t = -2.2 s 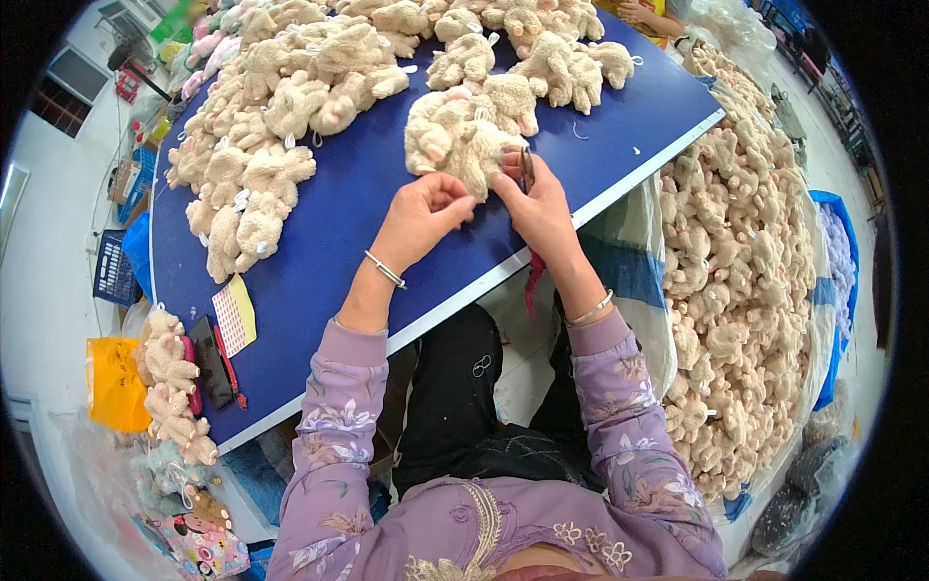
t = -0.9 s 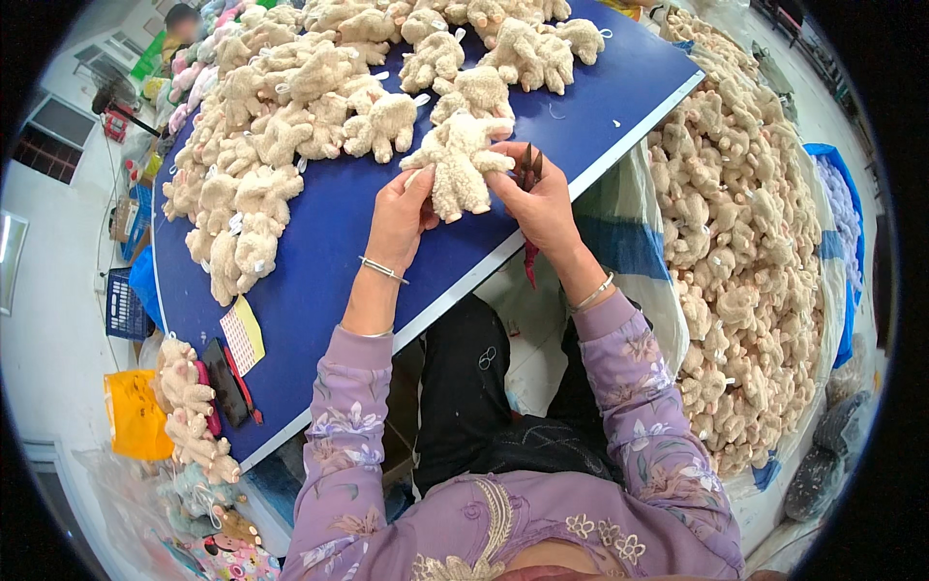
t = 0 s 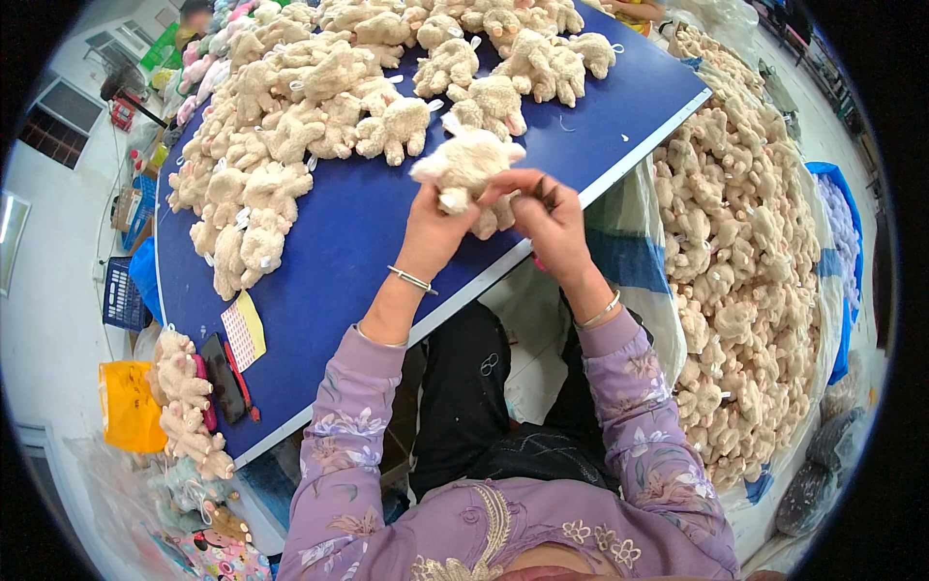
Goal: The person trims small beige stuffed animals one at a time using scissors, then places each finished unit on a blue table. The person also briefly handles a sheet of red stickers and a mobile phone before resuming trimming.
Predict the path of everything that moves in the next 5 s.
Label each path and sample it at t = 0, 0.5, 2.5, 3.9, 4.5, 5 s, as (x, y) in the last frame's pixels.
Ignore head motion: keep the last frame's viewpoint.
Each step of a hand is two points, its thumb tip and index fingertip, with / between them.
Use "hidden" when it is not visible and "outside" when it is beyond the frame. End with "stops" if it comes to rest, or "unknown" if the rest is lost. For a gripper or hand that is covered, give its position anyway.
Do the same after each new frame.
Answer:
thread snips with red ribbon: (544, 193) (550, 178) (517, 137) (463, 193) (474, 190) (531, 144)
beige plush bunny: (469, 168) (450, 168) hidden hidden hidden hidden
beige plush bunny: (488, 106) (488, 106) (482, 107) (396, 168) (404, 169) (445, 132)
left hand: (477, 200)/(463, 169) (441, 181)/(459, 173) (453, 172)/(459, 164) (391, 158)/(407, 147) (400, 155)/(427, 154) (430, 163)/(446, 156)
right hand: (520, 192)/(501, 180) (524, 179)/(515, 168) (507, 137)/(508, 130) (440, 211)/(444, 183) (446, 186)/(453, 174) (501, 142)/(489, 147)

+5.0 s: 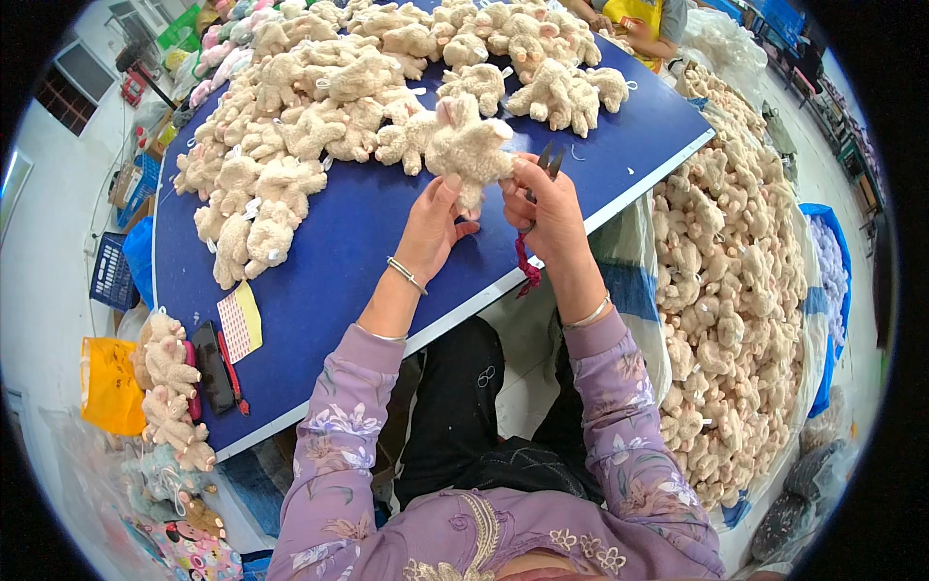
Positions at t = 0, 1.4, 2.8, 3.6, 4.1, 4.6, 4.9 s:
thread snips with red ribbon: (546, 168) (533, 194) (548, 181) (519, 198) (518, 196) (528, 191) (526, 201)
beige plush bunny: (466, 148) (477, 192) hidden hidden hidden hidden hidden
beige plush bunny: (406, 141) (406, 141) (441, 163) (445, 184) (452, 205) (461, 215) (487, 224)
left hand: (446, 176)/(460, 171) (448, 179)/(466, 175) (424, 155)/(429, 149) (422, 185)/(446, 168) (422, 178)/(446, 168) (455, 188)/(465, 182) (472, 208)/(475, 186)
right hand: (518, 163)/(505, 167) (500, 195)/(498, 200) (524, 180)/(515, 198) (488, 200)/(490, 192) (493, 200)/(485, 204) (490, 199)/(496, 192) (504, 204)/(501, 197)

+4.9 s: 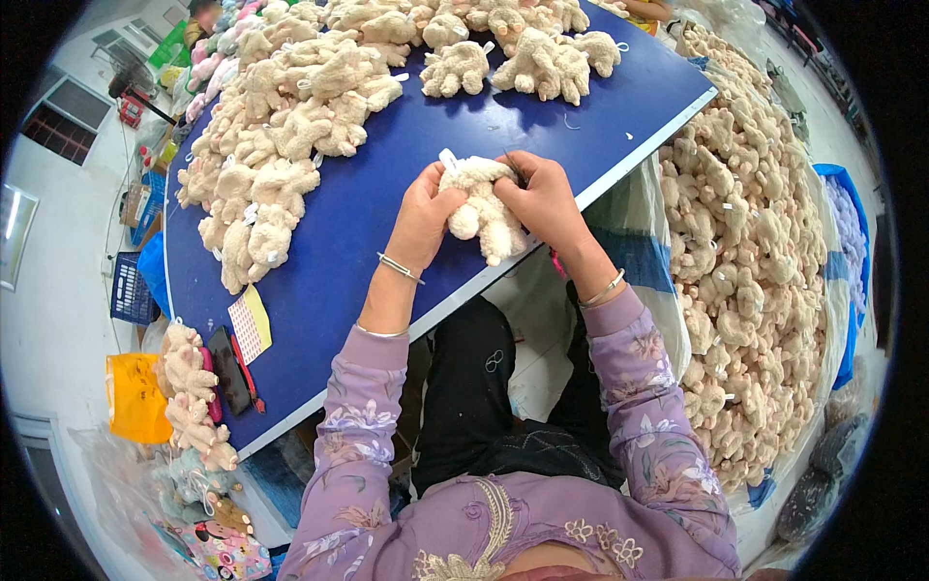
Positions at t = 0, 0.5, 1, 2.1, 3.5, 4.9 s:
thread snips with red ribbon: (520, 177) (523, 169) (497, 200) (510, 195) (527, 174) (690, 142)
beige plush bunny: (482, 205) (458, 177) (448, 163) (446, 174) (461, 171) (763, 75)
left hand: (463, 190)/(466, 167) (422, 167)/(424, 146) (430, 160)/(453, 159) (432, 168)/(445, 163) (460, 180)/(453, 158) (418, 165)/(430, 165)
right hand: (497, 182)/(495, 175) (495, 167)/(491, 177) (486, 198)/(476, 172) (489, 201)/(494, 184) (488, 187)/(491, 178) (692, 102)/(649, 80)

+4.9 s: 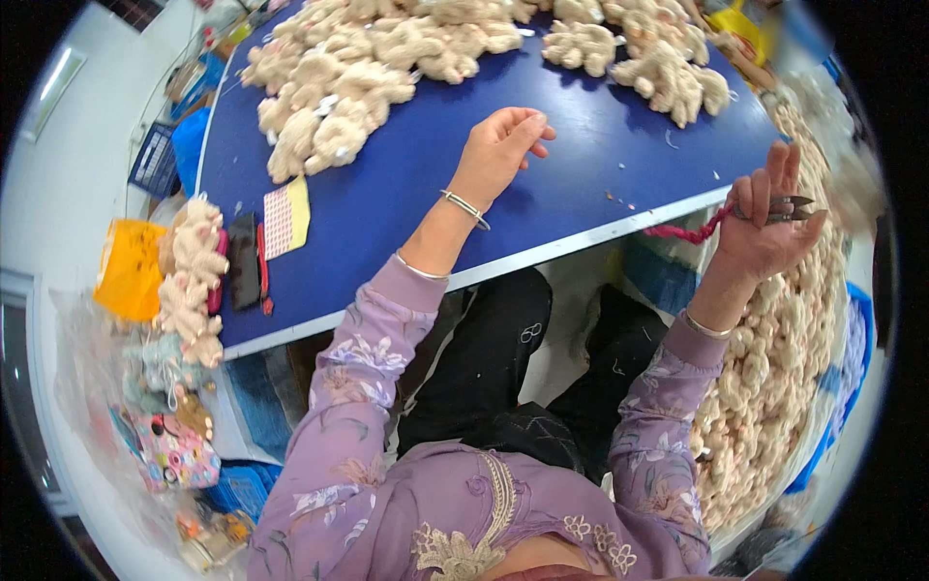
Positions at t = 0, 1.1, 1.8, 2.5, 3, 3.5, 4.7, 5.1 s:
thread snips with red ribbon: (781, 209) (613, 176) (633, 161) (607, 177) (606, 176) (622, 180) (589, 177) (611, 173)
beige plush bunny: hidden (355, 105) (355, 105) (537, 168) (533, 171) (502, 145) (508, 143) (527, 181)
beige plush bunny: hidden hidden (461, 102) (477, 93) stops
beige plush bunny: hidden (573, 124) (676, 155) (692, 171) stops
left hand: (537, 117)/(543, 123) (445, 36)/(425, 23) (531, 54)/(516, 43) (537, 176)/(526, 132) (545, 158)/(547, 145) (503, 124)/(517, 113) (519, 133)/(517, 107) (542, 161)/(548, 146)
right hand: (794, 179)/(768, 142) (584, 160)/(592, 166) (617, 149)/(607, 152) (579, 160)/(592, 148) (577, 171)/(573, 157) (596, 162)/(590, 154) (559, 179)/(571, 189) (580, 165)/(577, 170)

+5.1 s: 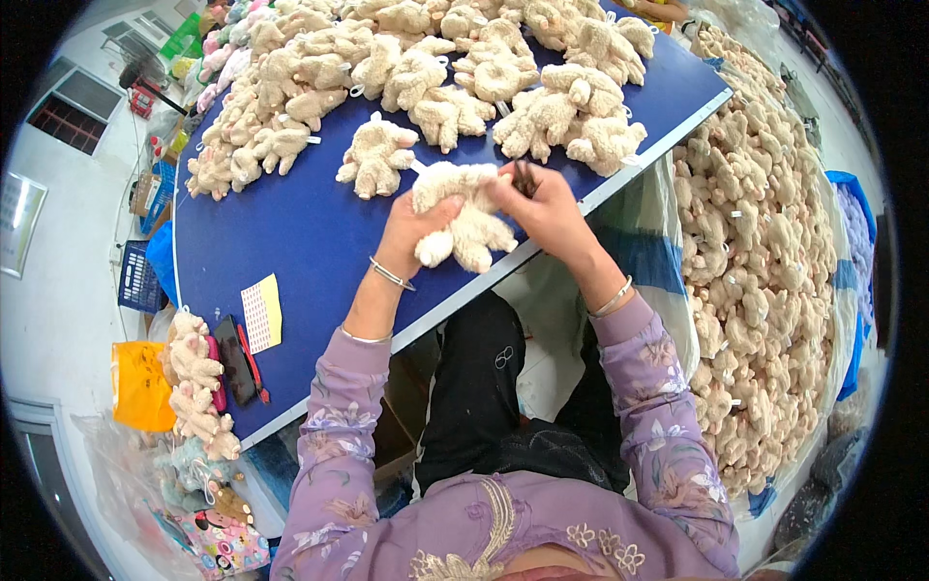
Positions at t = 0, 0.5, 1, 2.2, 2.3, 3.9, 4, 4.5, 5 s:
thread snips with red ribbon: (523, 180) (534, 172) (541, 165) (517, 182) (515, 183) (532, 225) (534, 225) (553, 165) (674, 134)
beige plush bunny: (460, 212) (462, 166) (466, 173) hidden hidden hidden hidden hidden hidden
beige plush bunny: (376, 154) (376, 154) (376, 154) (395, 156) (398, 155) (483, 186) (484, 184) (479, 163) (685, 55)
left hand: (455, 194)/(459, 176) (434, 178)/(451, 164) (443, 176)/(457, 181) (397, 187)/(370, 162) (398, 188)/(375, 167) (461, 191)/(458, 179) (458, 189)/(456, 180) (429, 167)/(433, 171) (389, 163)/(418, 158)
right hand: (487, 186)/(490, 191) (497, 174)/(503, 174) (510, 170)/(508, 173) (489, 189)/(488, 192) (486, 195)/(486, 200) (500, 176)/(499, 189) (501, 176)/(500, 188) (513, 164)/(514, 181) (663, 109)/(632, 109)

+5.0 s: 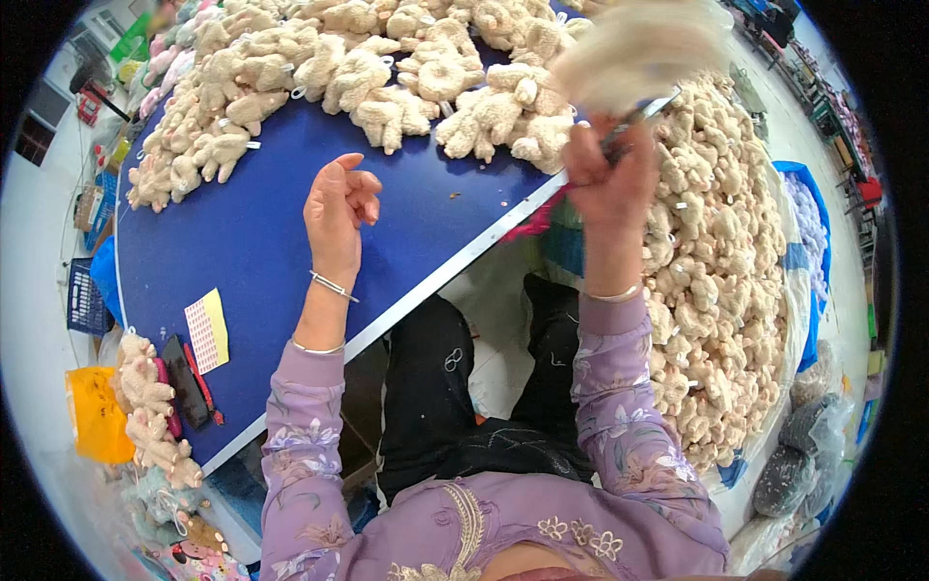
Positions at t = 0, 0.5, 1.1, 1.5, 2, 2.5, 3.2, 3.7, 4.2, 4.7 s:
thread snips with red ribbon: (624, 131) (570, 151) (469, 173) (483, 161) (490, 157) (497, 148) (500, 165) (454, 207) (460, 184) (452, 203)
beige plush bunny: (543, 141) (519, 161) (427, 213) (438, 191) (405, 181) (449, 221) (388, 177) (367, 171) (376, 174) (360, 171)
left hand: (329, 166)/(359, 161) (365, 173)/(388, 176) (413, 198)/(406, 186) (438, 226)/(418, 167) (403, 198)/(412, 178) (440, 245)/(447, 223) (384, 185)/(402, 167) (351, 167)/(381, 154) (379, 175)/(388, 164) (363, 167)/(375, 162)
right hand: (613, 107)/(582, 107) (535, 165)/(533, 147) (440, 183)/(445, 195) (450, 168)/(443, 177) (464, 157)/(469, 166) (461, 161)/(466, 169) (473, 158)/(465, 140) (411, 213)/(429, 187) (430, 187)/(440, 178) (416, 202)/(426, 182)

